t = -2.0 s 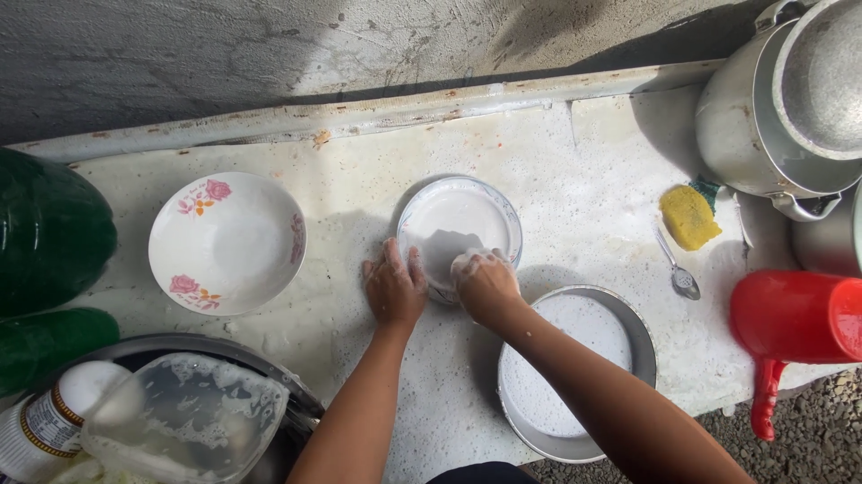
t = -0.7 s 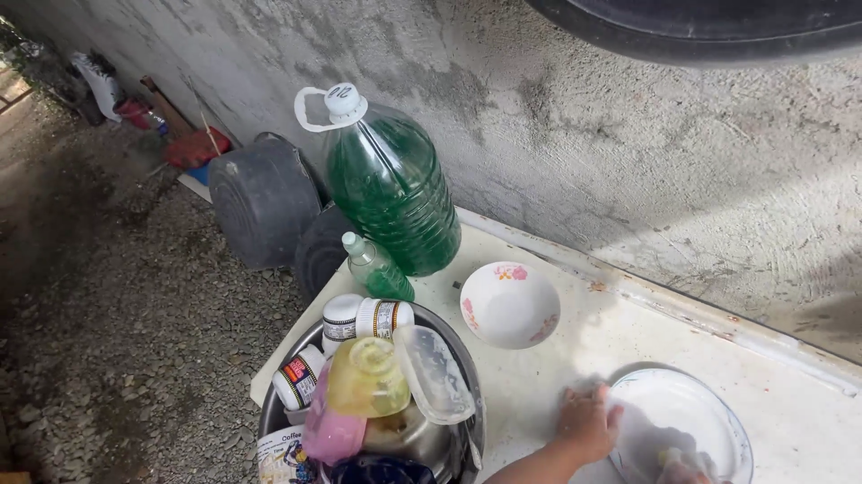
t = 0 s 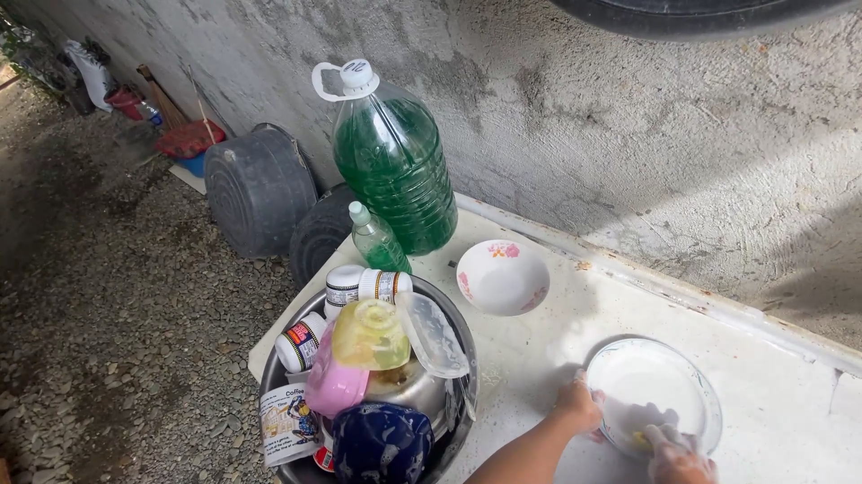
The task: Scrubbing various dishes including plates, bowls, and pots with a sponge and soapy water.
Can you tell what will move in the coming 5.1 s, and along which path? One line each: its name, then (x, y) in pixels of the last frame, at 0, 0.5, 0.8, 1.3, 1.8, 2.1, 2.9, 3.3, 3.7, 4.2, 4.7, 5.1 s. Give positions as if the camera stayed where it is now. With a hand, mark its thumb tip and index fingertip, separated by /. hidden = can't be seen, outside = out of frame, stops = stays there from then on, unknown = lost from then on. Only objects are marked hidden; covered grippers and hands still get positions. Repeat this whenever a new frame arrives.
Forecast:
white plate with blue-patterned rim: (652, 399) (644, 405) (649, 406) (652, 397) (647, 399) (654, 401) (653, 402) (669, 386) (642, 393) (628, 380) outside (661, 446)
soapy yellow-green sponge: (648, 438) (671, 380) (627, 431) (674, 423) (683, 409) (634, 372) outside outside (703, 370) (766, 406) (711, 443) (779, 426)
left hand: (597, 391)/(585, 379) (594, 393)/(575, 373) (598, 400)/(584, 382) (611, 388)/(589, 366) (608, 387)/(587, 367) (606, 388)/(593, 364) (659, 466)/(685, 436) (650, 408)/(661, 407) (627, 358)/(638, 366) (574, 337)/(576, 338) (649, 461)/(642, 437) (640, 446)/(605, 426)
right hand: (661, 448)/(643, 434) (670, 393)/(674, 382) (628, 441)/(619, 429) (661, 432)/(661, 424) (668, 420)/(667, 399) (630, 393)/(628, 370) outside outside/(719, 460) (719, 342)/(710, 335) (754, 373)/(728, 388) (693, 422)/(721, 385) (763, 397)/(749, 417)

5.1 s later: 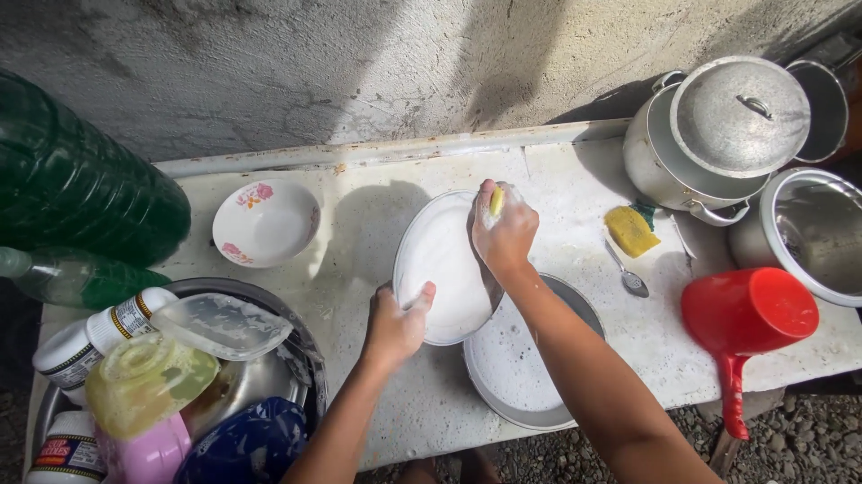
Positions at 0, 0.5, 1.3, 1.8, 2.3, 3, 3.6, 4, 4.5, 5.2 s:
white plate with blue-patterned rim: (447, 268) (447, 309) (437, 263) (420, 272) (417, 273) (424, 273) (421, 276) (409, 247) (398, 236) (417, 252)
soapy yellow-green sponge: (496, 203) (413, 236) (452, 266) (558, 328) (463, 273) (413, 233) (403, 215) (373, 185) (390, 272) (412, 249)
left hand: (433, 278)/(412, 283) (419, 279)/(420, 280) (416, 236)/(411, 264) (413, 262)/(388, 273) (378, 264)/(375, 286) (386, 269)/(374, 279) (395, 263)/(394, 266) (385, 240)/(372, 249) (353, 219)/(358, 245) (385, 247)/(382, 258)
right hand: (479, 190)/(481, 209) (407, 204)/(420, 224) (439, 269)/(457, 228) (541, 344)/(540, 305) (467, 269)/(464, 248) (386, 259)/(392, 219) (399, 213)/(402, 224) (362, 176)/(374, 182) (390, 281)/(385, 280) (404, 247)/(403, 249)

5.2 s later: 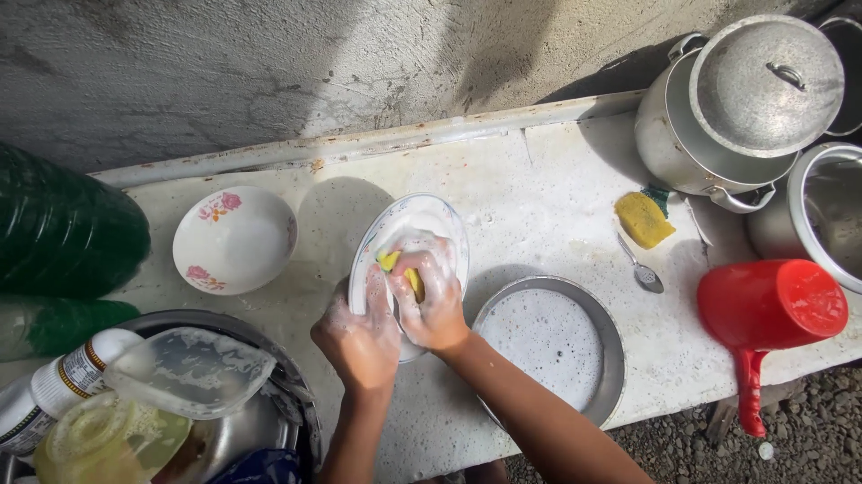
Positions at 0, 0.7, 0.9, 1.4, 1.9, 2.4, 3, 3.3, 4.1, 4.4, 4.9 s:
white plate with blue-patterned rim: (409, 273) (430, 298) (433, 321) (391, 278) (408, 289) (441, 296) (441, 272) (429, 285) (426, 300) (420, 300) (405, 298)
soapy yellow-green sponge: (404, 273) (426, 220) (431, 224) (374, 318) (446, 274) (420, 198) (399, 242) (425, 332) (428, 345) (440, 333) (546, 332)
left hand: (372, 271)/(369, 282) (402, 296)/(392, 299) (413, 315)/(392, 328) (327, 281)/(346, 311) (354, 284)/(362, 300) (399, 286)/(393, 297) (367, 258)/(391, 283) (354, 274)/(378, 324) (371, 295)/(381, 322) (370, 291)/(382, 309) (348, 282)/(364, 310)
right hand: (394, 272)/(392, 273) (412, 206)/(419, 234) (421, 210)/(432, 241) (377, 322)/(359, 280) (434, 297)/(437, 253) (399, 210)/(413, 212) (397, 260)/(410, 242) (430, 354)/(422, 337) (438, 354)/(421, 340) (442, 331)/(440, 314) (530, 336)/(537, 318)

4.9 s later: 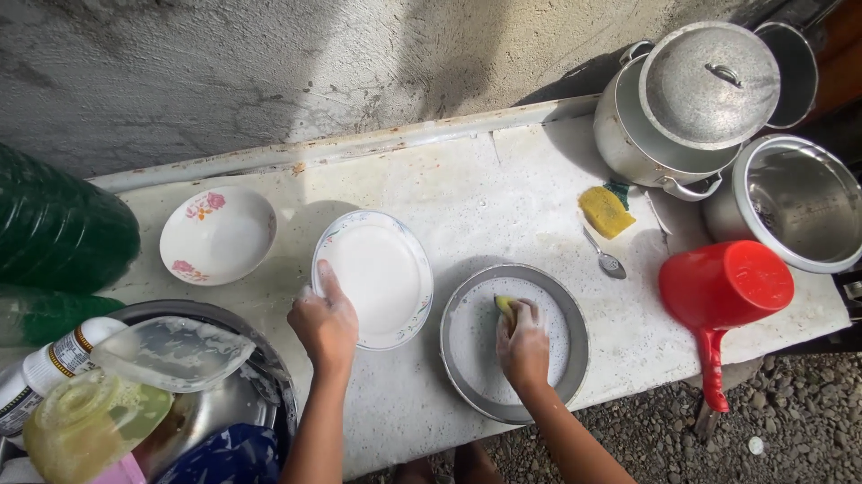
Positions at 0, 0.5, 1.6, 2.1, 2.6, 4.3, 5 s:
white plate with blue-patterned rim: (373, 280) (424, 286) (377, 247) (400, 260) (416, 224) (220, 233) (231, 225)
soapy yellow-green sponge: (509, 312) (493, 279) (432, 186) (475, 135) (418, 179) hidden hidden
left hand: (317, 263)/(334, 292) (375, 265)/(384, 293) (303, 284)/(335, 299) (353, 238)/(345, 217) (409, 277)/(368, 272) unknown
right hand: (495, 316)/(501, 299) (497, 267)/(490, 257) (433, 189)/(430, 171) (476, 82)/(474, 146) (426, 116)/(432, 147) (258, 229)/(292, 247) (466, 341)/(465, 328)

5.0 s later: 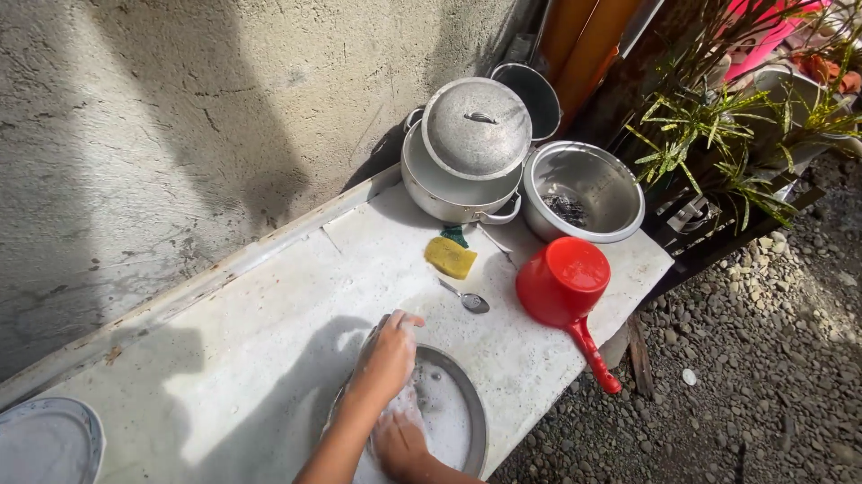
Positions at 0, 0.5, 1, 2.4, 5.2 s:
soapy yellow-green sponge: hidden (462, 373) (389, 287) (240, 367) hidden
metal spoon: (465, 297) (453, 299) (382, 314) (236, 344) hidden
aluminum pot lid: (475, 128) (475, 128) (475, 128) (475, 128) (384, 162)
left hand: (403, 338)/(419, 328) (432, 307)/(447, 296) (389, 336)/(391, 349) (279, 411)/(284, 421) (345, 289)/(359, 292)
right hand: (389, 435)/(384, 421) (457, 365)/(438, 348) (374, 280)/(389, 305) (235, 330)/(238, 364) (409, 155)/(402, 161)

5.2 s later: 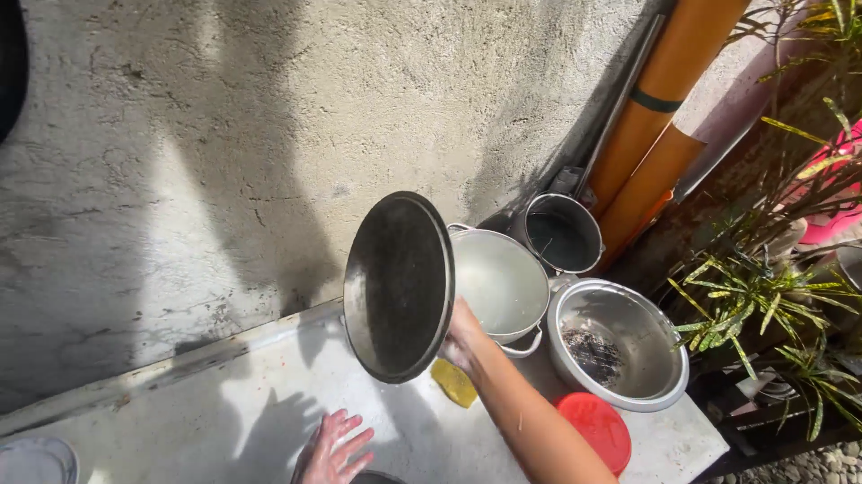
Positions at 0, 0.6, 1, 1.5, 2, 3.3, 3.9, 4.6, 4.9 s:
soapy yellow-green sponge: hidden outside outside (261, 382) (167, 401) outside outside (272, 445) outside
aluminum pot lid: (399, 286) outside outside outside outside outside outside outside outside
left hand: (324, 414)/(344, 413) outside outside outside outside outside outside outside outside
right hand: (426, 283)/(420, 286) outside outside (274, 372)/(269, 376) (149, 436)/(138, 410) outside outside (287, 413)/(259, 447) outside

